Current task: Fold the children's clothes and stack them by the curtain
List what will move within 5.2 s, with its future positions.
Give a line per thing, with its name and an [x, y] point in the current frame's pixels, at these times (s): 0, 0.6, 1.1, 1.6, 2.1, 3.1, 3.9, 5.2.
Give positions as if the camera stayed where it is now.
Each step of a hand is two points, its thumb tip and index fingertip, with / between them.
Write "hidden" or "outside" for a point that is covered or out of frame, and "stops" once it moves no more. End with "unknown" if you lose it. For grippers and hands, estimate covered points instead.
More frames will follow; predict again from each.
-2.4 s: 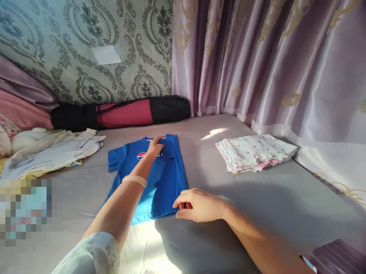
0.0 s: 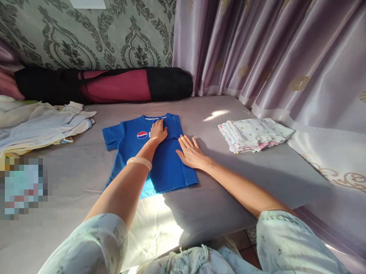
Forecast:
left hand: [165, 128]/[164, 119] [166, 128]/[164, 119] [167, 129]/[169, 118] [176, 131]/[178, 126] [167, 121]/[168, 116] [161, 118]/[161, 115] [162, 123]/[160, 116] [155, 145]/[156, 134]
right hand: [176, 150]/[178, 139] [180, 180]/[179, 177] [177, 123]/[174, 120] [177, 121]/[174, 118] [180, 116]/[177, 114] [164, 120]/[168, 114] [166, 120]/[168, 114] [175, 142]/[175, 132]

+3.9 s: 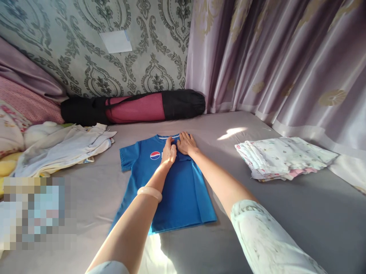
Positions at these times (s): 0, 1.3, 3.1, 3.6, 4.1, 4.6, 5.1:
blue children's T-shirt: [168, 178] [168, 178] [168, 178] [160, 178] [162, 177] [164, 182] [171, 180]
left hand: [174, 144]/[173, 136] [167, 167]/[168, 155] [125, 205]/[123, 206] [123, 206]/[121, 212] [125, 205]/[124, 210] [135, 207]/[137, 206] [154, 205]/[152, 208]
right hand: [178, 139]/[180, 133] [187, 165]/[188, 153] [151, 166]/[148, 171] [118, 160]/[119, 158] [124, 159]/[122, 157] [148, 143]/[145, 139] [163, 146]/[164, 143]

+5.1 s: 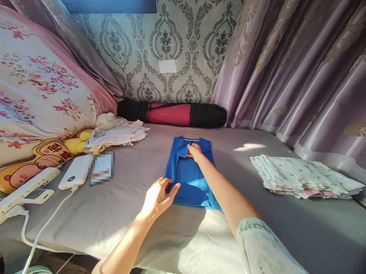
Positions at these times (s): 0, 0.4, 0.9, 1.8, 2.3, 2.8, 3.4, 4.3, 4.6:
left hand: [177, 184]/[174, 188] [168, 183]/[172, 180] [171, 185]/[175, 180] [174, 187]/[177, 177] [172, 186]/[177, 178] [178, 191]/[180, 177] [174, 188]/[177, 178] [154, 181]/[160, 174] [153, 182]/[159, 174]
right hand: [186, 146]/[187, 144] [189, 151]/[191, 142] [181, 138]/[180, 140] [177, 137]/[176, 138] [176, 138]/[174, 134] [170, 144]/[173, 140] [174, 142]/[178, 138] [170, 151]/[175, 145] [167, 156]/[172, 148]

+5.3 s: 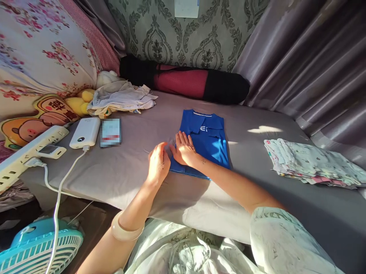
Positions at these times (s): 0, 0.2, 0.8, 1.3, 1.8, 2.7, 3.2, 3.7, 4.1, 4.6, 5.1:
left hand: [163, 151]/[168, 144] [163, 151]/[168, 144] [171, 152]/[175, 147] [180, 159]/[187, 152] [181, 157]/[189, 149] [182, 157]/[188, 149] [188, 161]/[188, 149] [188, 161]/[188, 152] [187, 160]/[188, 153] [169, 151]/[174, 143] [179, 157]/[182, 150]
right hand: [172, 145]/[177, 134] [169, 157]/[172, 144] [183, 137]/[179, 135] [205, 118]/[205, 118] [199, 116]/[198, 115] [189, 115]/[186, 119] [180, 116]/[184, 111] [181, 116]/[184, 112] [180, 123]/[186, 118] [175, 139]/[179, 130] [192, 141]/[193, 132]

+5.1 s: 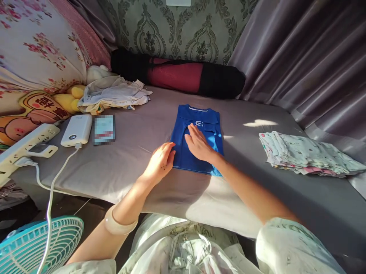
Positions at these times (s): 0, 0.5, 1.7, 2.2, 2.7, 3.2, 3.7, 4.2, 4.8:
left hand: [174, 152]/[176, 145] [182, 174]/[181, 157] [176, 160]/[179, 155] [180, 157]/[179, 155] [178, 149]/[176, 146] [177, 141]/[173, 140] [176, 139]/[173, 137] [191, 153]/[193, 142] [191, 158]/[194, 147]
right hand: [186, 136]/[188, 127] [208, 172]/[213, 156] [220, 165]/[214, 156] [224, 168]/[216, 155] [222, 158]/[215, 154] [222, 152]/[221, 145] [223, 150]/[221, 143] [206, 156]/[202, 144] [200, 158]/[195, 147]

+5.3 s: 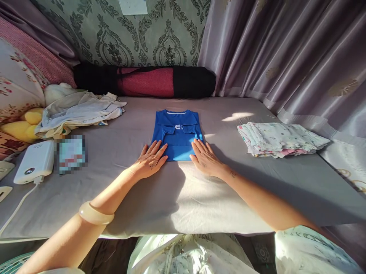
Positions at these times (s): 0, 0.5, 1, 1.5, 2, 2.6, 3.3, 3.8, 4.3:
blue children's T-shirt: [178, 136] [178, 136] [178, 136] [178, 136] [178, 135] [177, 137] [177, 146] [178, 137] [177, 136]
left hand: [166, 156]/[167, 145] [162, 152]/[161, 141] [167, 157]/[169, 145] [173, 160]/[175, 156] [170, 156]/[172, 154] [146, 159]/[162, 152] [152, 144]/[148, 149] [154, 127]/[154, 127] [156, 126]/[154, 128]
right hand: [191, 155]/[191, 143] [195, 149]/[196, 139] [191, 156]/[189, 144] [187, 162]/[182, 154] [196, 152]/[187, 150] [210, 155]/[195, 148] [202, 143]/[200, 145] [200, 126]/[199, 128] [199, 126]/[200, 127]

